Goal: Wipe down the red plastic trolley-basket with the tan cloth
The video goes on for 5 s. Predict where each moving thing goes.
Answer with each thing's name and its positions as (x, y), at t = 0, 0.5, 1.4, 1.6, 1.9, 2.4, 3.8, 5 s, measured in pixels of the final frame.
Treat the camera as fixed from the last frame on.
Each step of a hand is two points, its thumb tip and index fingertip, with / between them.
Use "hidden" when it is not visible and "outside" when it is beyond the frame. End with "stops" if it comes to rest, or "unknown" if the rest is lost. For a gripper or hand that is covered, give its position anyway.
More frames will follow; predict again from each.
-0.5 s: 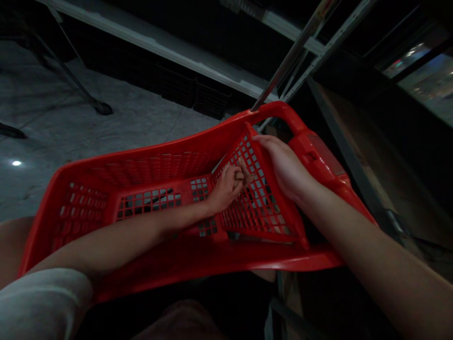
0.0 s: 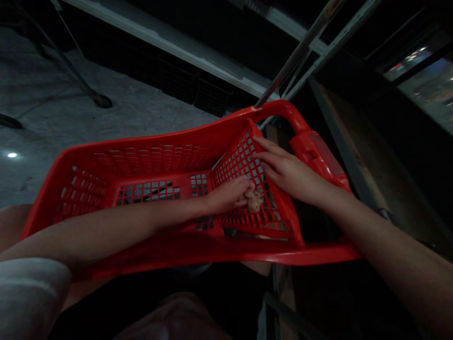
red plastic shopping trolley: (195, 194) (194, 190) (203, 191) (206, 189) (206, 189) (206, 197) (204, 198) (200, 191)
tan cloth: (254, 197) (269, 215) (245, 215) (239, 209) (247, 209) (242, 150) hidden (234, 191)
left hand: (246, 199)/(253, 194) (249, 227)/(259, 237) (240, 229)/(242, 229) (237, 214)/(241, 215) (241, 211)/(243, 214) (238, 157)/(245, 148) unknown
right hand: (258, 167)/(252, 164) (259, 171)/(250, 173) (260, 167)/(247, 168) (258, 168)/(248, 168) (268, 144)/(258, 144) (276, 137)/(269, 132) (272, 139)/(266, 137) (271, 140)/(264, 137)

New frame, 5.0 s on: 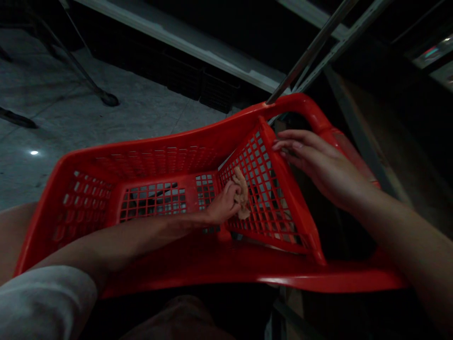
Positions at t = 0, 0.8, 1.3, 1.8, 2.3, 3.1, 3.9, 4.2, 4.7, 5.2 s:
red plastic shopping trolley: (205, 198) (204, 195) (209, 195) (220, 191) (225, 189) (224, 195) (204, 198) (209, 188) (219, 159) (231, 160)
tan cloth: (241, 194) (244, 211) (250, 217) (271, 206) (222, 200) (235, 178) (105, 149) (168, 137) (216, 104) (173, 172)
left hand: (238, 202)/(241, 193) (243, 221)/(245, 215) (249, 236)/(255, 238) (270, 234)/(273, 239) (218, 202)/(222, 201) (233, 178)/(237, 175) (84, 148)/(91, 148) (156, 132)/(164, 129) (208, 103)/(204, 104) (153, 177)/(165, 158)
right hand: (286, 143)/(278, 138) (288, 143)/(276, 138) (287, 141)/(275, 138) (280, 142)/(269, 139) (265, 165)/(257, 160) (265, 175)/(248, 164) (208, 255)/(217, 246) (215, 234)/(223, 236) (239, 176)/(244, 182) (238, 179)/(237, 178)

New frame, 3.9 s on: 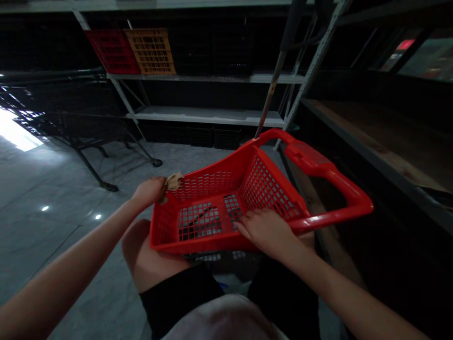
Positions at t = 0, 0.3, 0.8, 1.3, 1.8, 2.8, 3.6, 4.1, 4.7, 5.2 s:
red plastic shopping trolley: (230, 200) (232, 194) (235, 177) (243, 175) (256, 184) (250, 174) (243, 173) (243, 174) (239, 171) (237, 172)
tan cloth: (172, 184) (203, 171) (226, 146) (208, 191) (237, 224) (230, 221) (260, 244) (251, 235) (240, 246) (270, 234)
left hand: (165, 185)/(165, 186) (197, 169)/(200, 168) (221, 147)/(219, 149) (198, 195)/(203, 183) (232, 204)/(239, 199) (226, 210)/(234, 215) (257, 200)/(258, 200) (237, 191)/(246, 199) (244, 195)/(252, 212) (254, 240)/(243, 234)
right hand: (238, 223)/(244, 226) (241, 217)/(248, 222) (250, 183)/(256, 188) (251, 186)/(251, 187) (264, 226)/(262, 232) (251, 211)/(252, 219) (279, 200)/(264, 191) (250, 236)/(249, 227) (238, 233)/(235, 227) (274, 232)/(266, 226)

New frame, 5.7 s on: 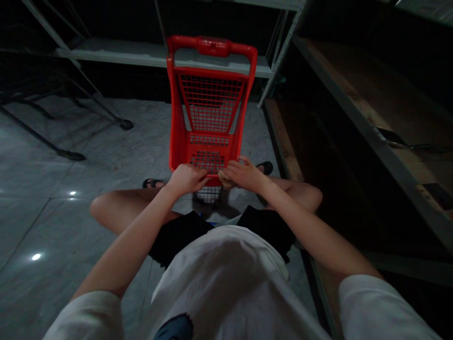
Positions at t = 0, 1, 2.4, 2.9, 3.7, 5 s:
red plastic shopping trolley: (209, 121) (177, 94) (191, 97) (201, 96) (201, 95) (206, 102)
tan cloth: (225, 178) (197, 125) (246, 91) (201, 133) (230, 122) (243, 114)
left hand: (210, 178)/(201, 178) (184, 133)/(178, 136) (176, 139)/(173, 140) (181, 136)/(182, 136) (181, 137)/(180, 138) (178, 127)/(174, 131)
right hand: (228, 174)/(224, 174) (197, 119)/(195, 119) (246, 82)/(243, 82) (200, 127)/(200, 126) (237, 108)/(237, 107) (252, 98)/(248, 97)

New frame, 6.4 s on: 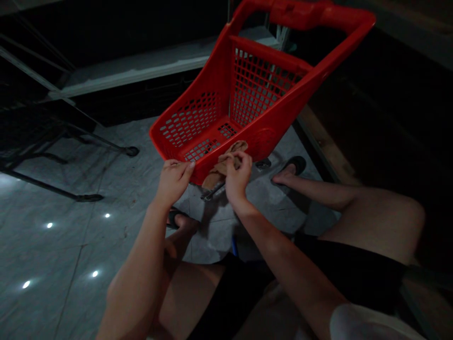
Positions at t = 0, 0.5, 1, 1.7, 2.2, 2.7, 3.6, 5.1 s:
red plastic shopping trolley: (234, 109) (242, 107) (238, 109) (227, 113) (213, 118) (208, 121) (199, 124) (184, 141)
tan cloth: (224, 164) (209, 175) (254, 141) (272, 120) (231, 152) (273, 139) (240, 150) (289, 72)
left hand: (194, 162)/(193, 174) (199, 162)/(199, 173) (201, 158)/(196, 170) (201, 152)/(201, 163) (210, 144)/(207, 152) (206, 149)/(203, 158) (183, 162)/(185, 172) (174, 170)/(175, 183)
right hand: (233, 158)/(230, 155) (198, 179)/(203, 177) (246, 142)/(250, 142) (291, 104)/(296, 106) (232, 146)/(235, 143) (263, 145)/(261, 141) (223, 162)/(223, 158) (289, 64)/(294, 56)

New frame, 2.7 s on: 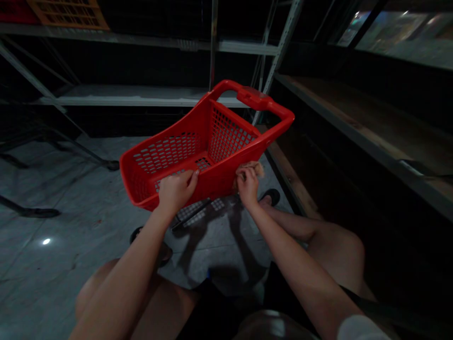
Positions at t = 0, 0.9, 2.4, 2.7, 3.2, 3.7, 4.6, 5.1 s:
red plastic shopping trolley: (202, 151) (194, 152) (178, 164) (177, 161) (176, 158) (181, 153) (189, 149) (199, 140)
tan cloth: (251, 172) (224, 178) (261, 129) (246, 143) (257, 129) (216, 171) (213, 165) (214, 187)
left hand: (197, 173)/(192, 180) (175, 182)/(173, 191) (165, 188)/(162, 201) (164, 186)/(155, 203) (160, 183)/(154, 200) (162, 170)/(177, 184) (161, 195)/(162, 194) (194, 193)/(192, 194)
right hand: (243, 176)/(242, 172) (209, 186)/(209, 183) (261, 125)/(264, 122) (234, 163)/(232, 159) (248, 143)/(246, 137) (215, 164)/(214, 161) (214, 177)/(203, 176) (205, 198)/(192, 186)

